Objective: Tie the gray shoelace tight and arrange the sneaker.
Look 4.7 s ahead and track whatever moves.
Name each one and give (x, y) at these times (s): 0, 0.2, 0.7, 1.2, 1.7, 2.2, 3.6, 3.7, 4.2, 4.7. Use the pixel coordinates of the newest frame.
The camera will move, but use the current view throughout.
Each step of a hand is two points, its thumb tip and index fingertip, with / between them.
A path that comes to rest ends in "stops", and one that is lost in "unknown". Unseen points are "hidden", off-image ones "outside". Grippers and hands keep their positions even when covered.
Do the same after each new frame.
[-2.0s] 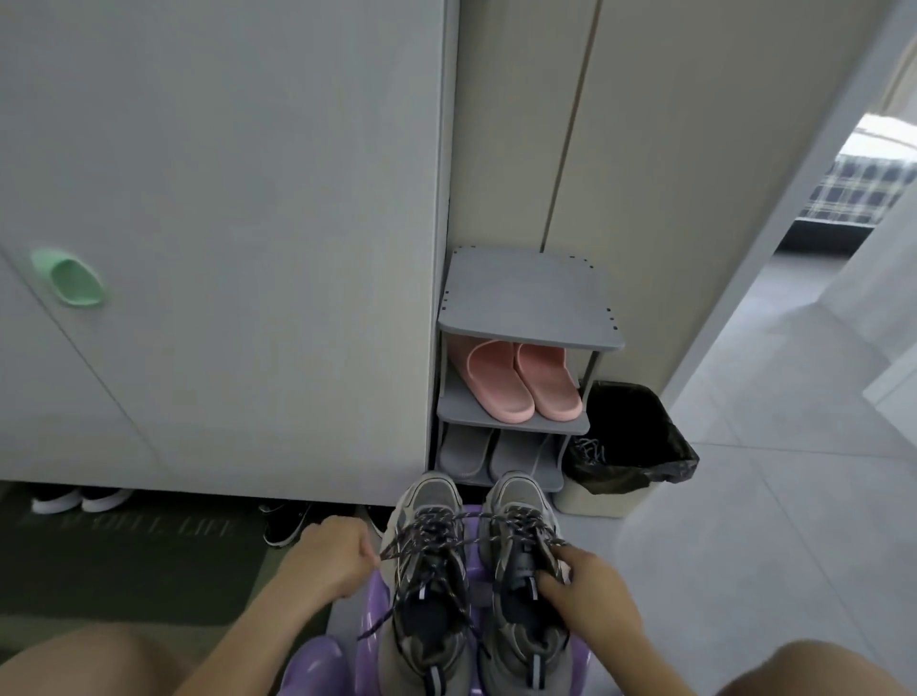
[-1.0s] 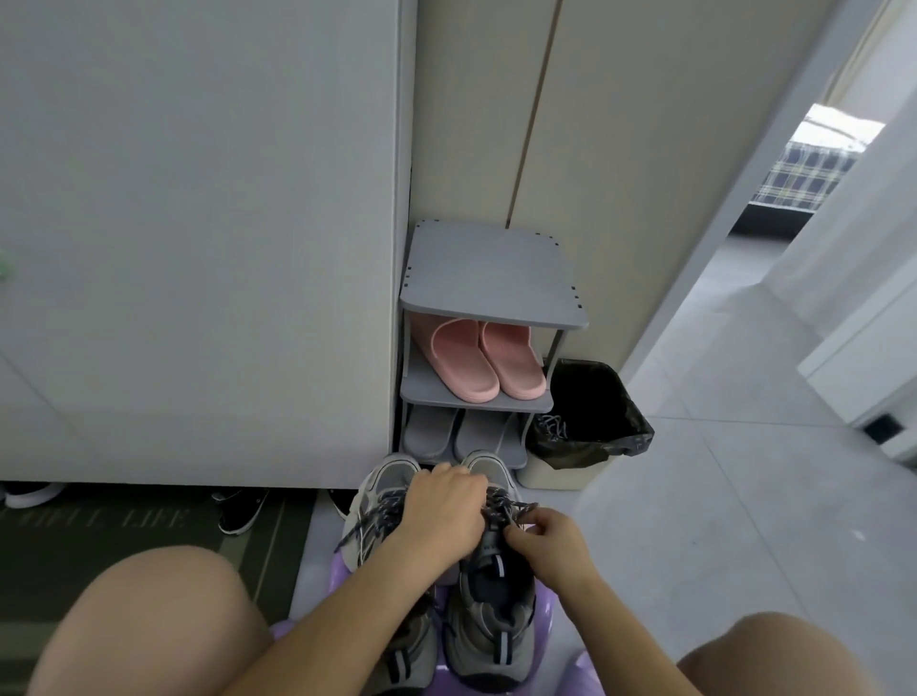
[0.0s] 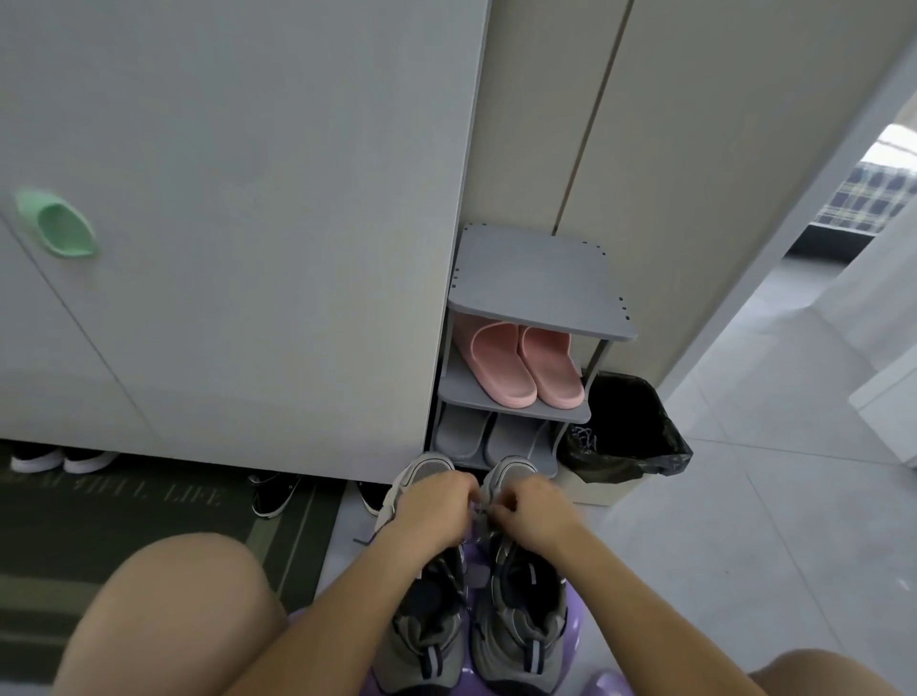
gray shoelace: (490, 514) (500, 508) (520, 485) (506, 486) (510, 494) (515, 495) (517, 495) (515, 499) (510, 510) (536, 513)
left hand: (467, 503)/(481, 496) (483, 485)/(499, 486) (507, 464)/(503, 481) (494, 490)/(495, 487) (501, 497)/(503, 490) (528, 512)/(518, 513) (519, 521)/(515, 521) (516, 529)/(511, 526) (511, 531)/(502, 527) (518, 536)/(490, 505)
right hand: (493, 504)/(500, 521) (493, 495)/(522, 502) (521, 426)/(534, 438) (515, 482)/(535, 507) (526, 512)/(541, 534) (528, 523)/(525, 531) (526, 499)/(527, 508) (520, 505)/(524, 514) (517, 518)/(517, 525) (594, 500)/(584, 507)

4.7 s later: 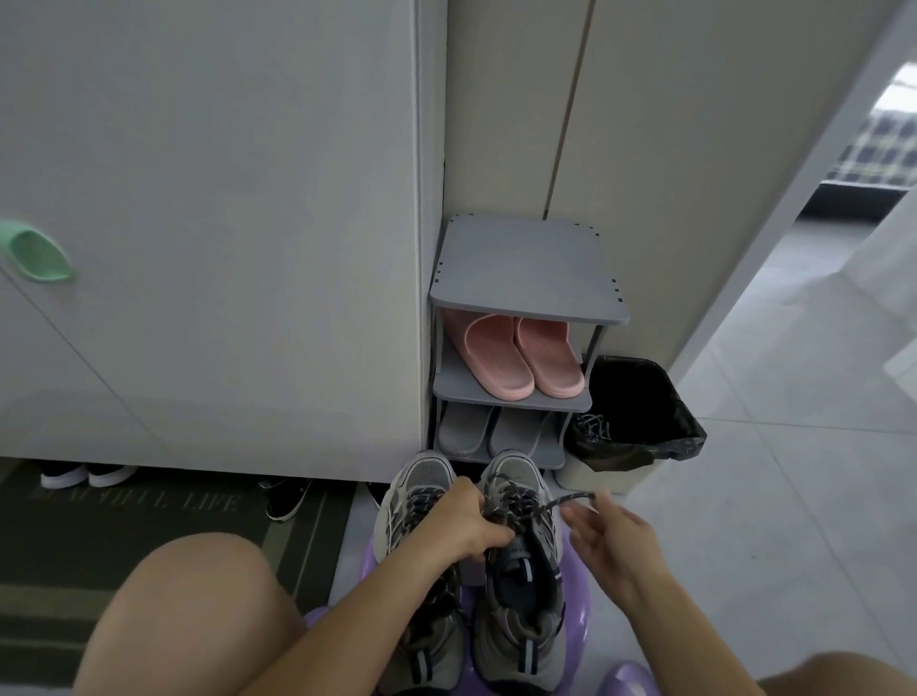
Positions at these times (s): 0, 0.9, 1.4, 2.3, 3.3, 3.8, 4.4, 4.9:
left hand: (514, 532)/(487, 502) (521, 521)/(492, 491) (473, 497)/(465, 512) (537, 528)/(537, 515) (494, 528)/(496, 541) (505, 519)/(497, 485) (499, 540)/(498, 539) (492, 568)/(470, 566)
right hand: (593, 492)/(582, 500) (650, 462)/(643, 461) (604, 485)/(593, 482) (546, 505)/(541, 505) (541, 559)/(547, 552) (525, 543)/(547, 540) (535, 543)/(548, 514) (534, 541)/(540, 514)

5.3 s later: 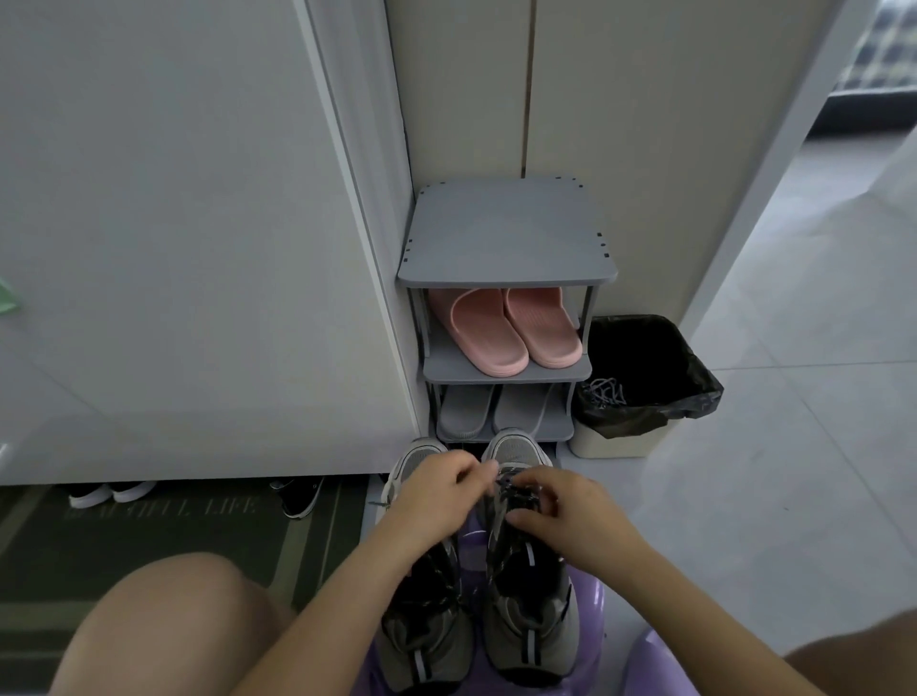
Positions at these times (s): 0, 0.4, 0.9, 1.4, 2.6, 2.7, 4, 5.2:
gray shoelace: (510, 488) (513, 480) (498, 482) (500, 484) (513, 495) (516, 496) (546, 537) (523, 502)
left hand: (497, 457)/(490, 491) (481, 451)/(495, 466) (486, 493)/(483, 503) (487, 489)/(481, 484) (514, 502)/(495, 483) (513, 501)/(491, 480) (514, 502)/(501, 503) (501, 488)/(503, 486)
right hand: (504, 504)/(504, 472) (501, 424)/(505, 441) (485, 430)/(485, 436) (517, 498)/(516, 507) (516, 506)/(517, 514) (531, 501)/(534, 510) (629, 571)/(635, 574) (542, 494)/(546, 505)

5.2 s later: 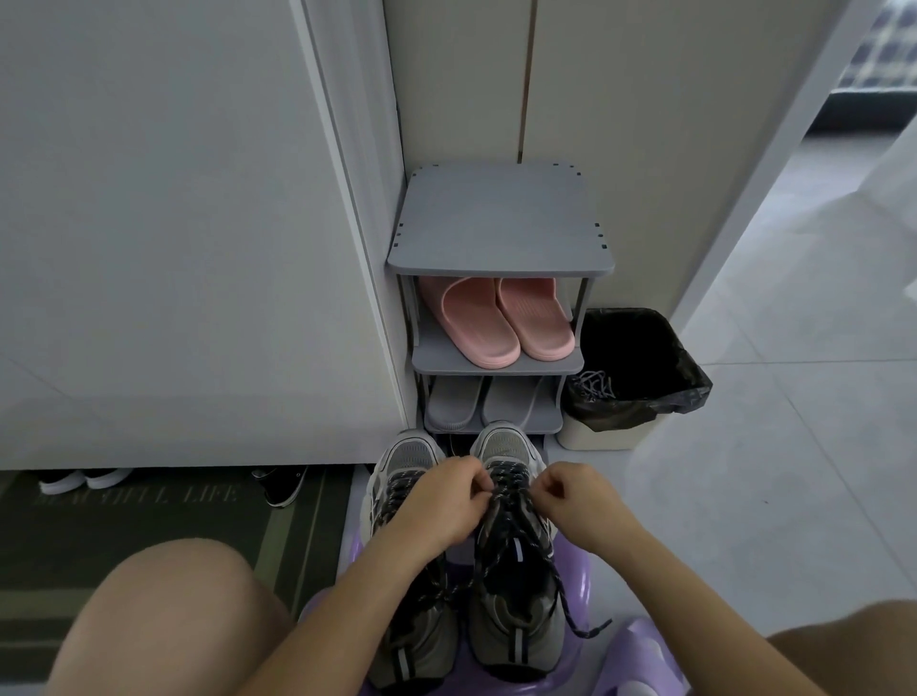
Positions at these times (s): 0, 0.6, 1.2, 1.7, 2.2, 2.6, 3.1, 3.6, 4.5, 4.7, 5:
gray shoelace: (512, 498) (511, 495) (512, 492) (511, 492) (512, 499) (513, 496) (514, 495) (515, 498) (515, 508) (513, 517) (516, 525)
left hand: (490, 483)/(492, 481) (487, 469)/(490, 473) (488, 456)/(488, 460) (484, 457)/(482, 473) (498, 497)/(496, 497) (489, 485)/(490, 495) (492, 479)/(493, 486) (506, 517)/(510, 486) (497, 520)/(503, 485) (496, 566)/(479, 540) (500, 530)/(495, 542)
right hand: (531, 490)/(536, 501) (535, 479)/(535, 491) (537, 468)/(535, 479) (537, 466)/(536, 476) (522, 498)/(538, 513) (538, 481)/(541, 500) (534, 486)/(536, 494) (508, 514)/(509, 485) (535, 511)/(527, 483) (535, 555)/(568, 564) (558, 556)/(567, 578)

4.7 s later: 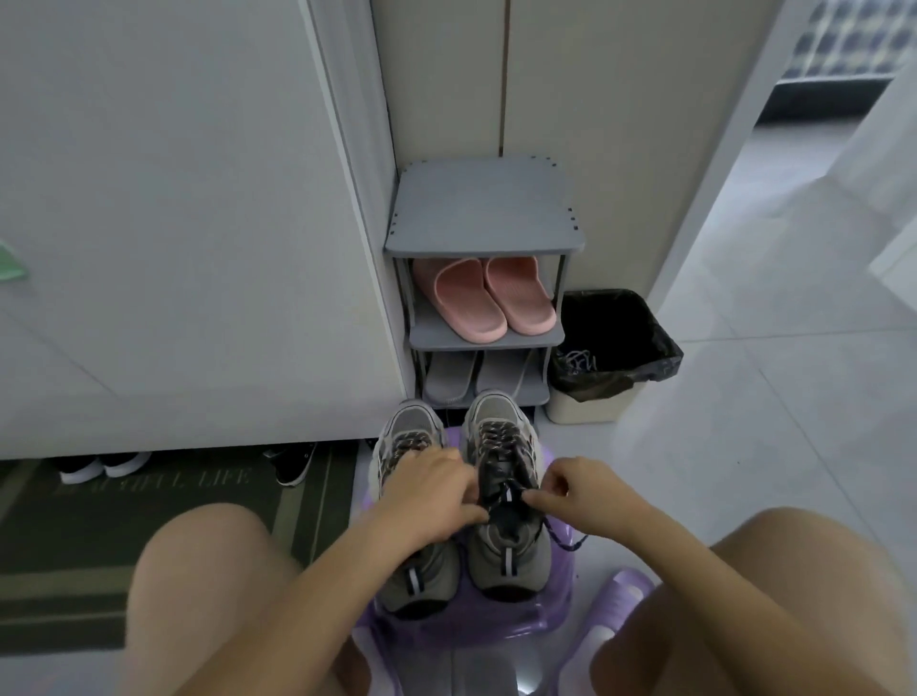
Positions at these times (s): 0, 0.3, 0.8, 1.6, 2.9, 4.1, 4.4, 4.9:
gray shoelace: (503, 462) (504, 463) (504, 463) (502, 438) stops
left hand: (489, 502)/(474, 484) (491, 470)/(487, 480) (508, 496)/(496, 500) (385, 438)/(386, 445) (387, 459)/(386, 464) (390, 444)/(392, 446) (382, 441)/(383, 452) (391, 452)/(392, 456)
right hand: (523, 493)/(551, 501) (541, 490)/(549, 504) (523, 504)/(522, 512) (459, 457)/(454, 469) (435, 448)/(439, 456) (433, 437)/(432, 443) (432, 436)/(434, 442) (430, 445)/(435, 454)

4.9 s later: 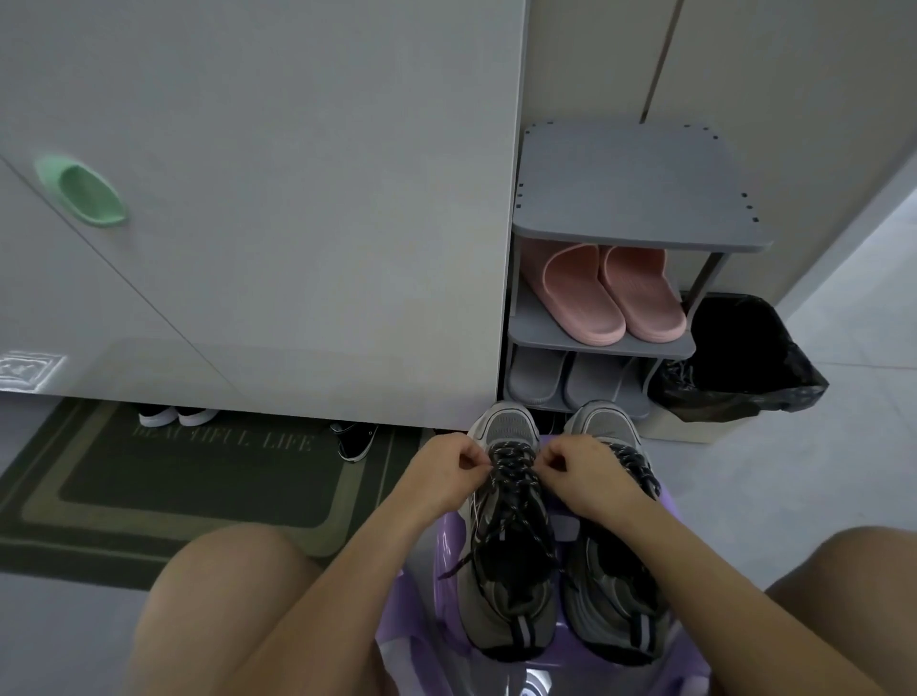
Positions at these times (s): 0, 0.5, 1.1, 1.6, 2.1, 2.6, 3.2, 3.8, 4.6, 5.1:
gray sneaker: (613, 537) (613, 537) (613, 537) (613, 537) (613, 537) (613, 537) (613, 537) (613, 537) (615, 528) (612, 514)
gray sneaker: (507, 534) (507, 534) (507, 534) (507, 534) (507, 534) (506, 534) (508, 544) (508, 541) (512, 532) (507, 514)
left hand: (490, 462)/(491, 467) (486, 452)/(483, 469) (486, 467)/(483, 480) (489, 483)/(488, 484) (506, 500)/(510, 481) (489, 492)/(501, 471) (493, 509)/(491, 523) (520, 528)/(535, 492) (569, 613)/(510, 510) (562, 596)/(509, 529)
right hand: (536, 462)/(539, 472) (533, 453)/(545, 472) (536, 464)/(542, 483) (540, 483)/(549, 494) (528, 508)/(526, 483) (539, 506)/(529, 471) (545, 540)/(552, 553) (535, 541)/(532, 551) (576, 630)/(655, 525) (587, 595)/(636, 555)

